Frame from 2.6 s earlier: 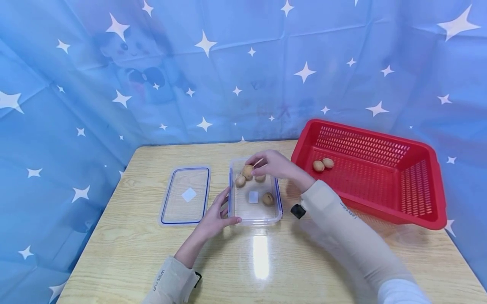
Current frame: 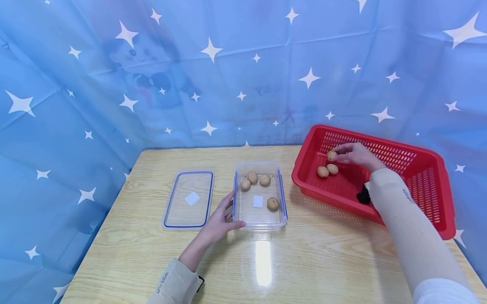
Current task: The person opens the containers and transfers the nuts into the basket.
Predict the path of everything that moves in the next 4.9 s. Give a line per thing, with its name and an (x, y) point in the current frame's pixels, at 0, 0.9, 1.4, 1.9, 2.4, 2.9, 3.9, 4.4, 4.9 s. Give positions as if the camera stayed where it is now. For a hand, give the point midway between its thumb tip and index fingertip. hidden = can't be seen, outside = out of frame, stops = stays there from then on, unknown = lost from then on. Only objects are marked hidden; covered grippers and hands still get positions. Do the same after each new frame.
right hand: (340, 154) (342, 158) (345, 149) (342, 137) (325, 128) (288, 146) (252, 182) (250, 188) (249, 191)

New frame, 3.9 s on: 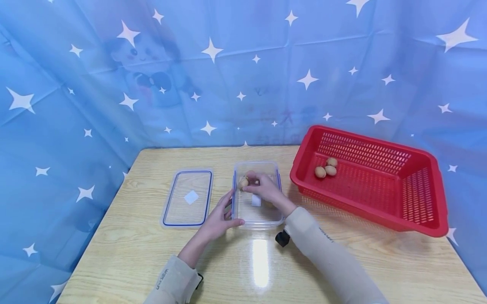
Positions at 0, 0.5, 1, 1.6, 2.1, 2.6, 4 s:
brown walnut: (243, 182) (242, 188) (242, 191) (242, 198) (242, 195) (241, 187) (290, 122)
right hand: (251, 181) (249, 187) (248, 190) (247, 197) (247, 194) (247, 185) (298, 121)

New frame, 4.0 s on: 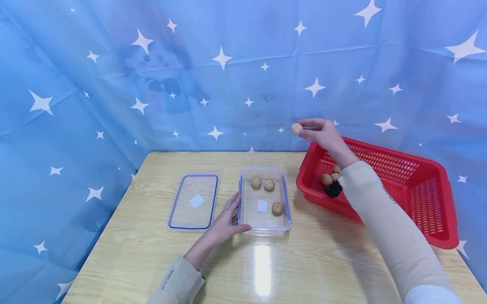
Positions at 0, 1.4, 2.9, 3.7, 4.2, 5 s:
brown walnut: (297, 128) (347, 166) (350, 172) stops
right hand: (305, 127) (356, 164) (350, 143) (306, 139) (270, 169) (257, 185)

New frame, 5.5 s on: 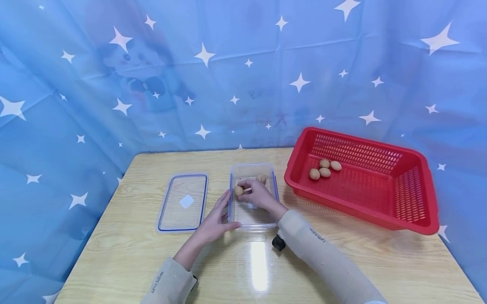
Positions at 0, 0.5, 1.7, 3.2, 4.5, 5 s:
brown walnut: (239, 190) (239, 187) (241, 175) (338, 127) (346, 167) (346, 167)
right hand: (244, 191) (243, 186) (247, 175) (344, 126) (355, 166) (359, 161)

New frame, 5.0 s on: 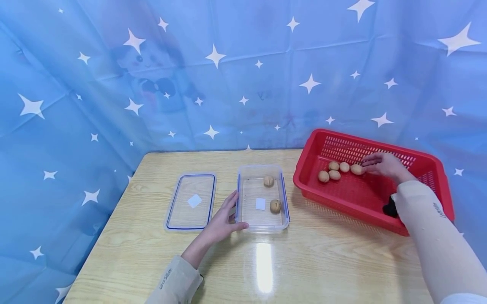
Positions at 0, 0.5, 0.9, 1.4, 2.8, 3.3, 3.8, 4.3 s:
brown walnut: (269, 181) (269, 181) (269, 181) (269, 181) hidden (246, 195) stops
right hand: (370, 164) (367, 141) (344, 132) (306, 146) (260, 181) (250, 195) stops

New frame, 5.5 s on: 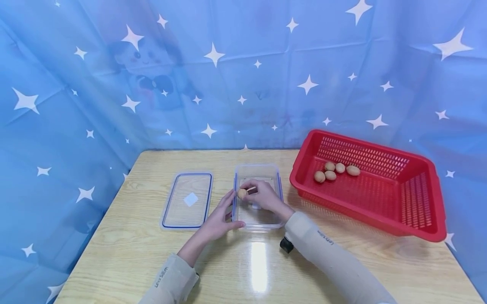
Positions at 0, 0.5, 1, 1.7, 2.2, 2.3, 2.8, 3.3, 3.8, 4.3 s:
brown walnut: (242, 193) (242, 189) (246, 174) (283, 134) (316, 123) (321, 123) (330, 140) (323, 156) (321, 163) (316, 166)
right hand: (247, 193) (247, 189) (253, 172) (290, 134) (323, 120) (328, 121) (337, 139) (331, 155) (328, 161) (329, 161)

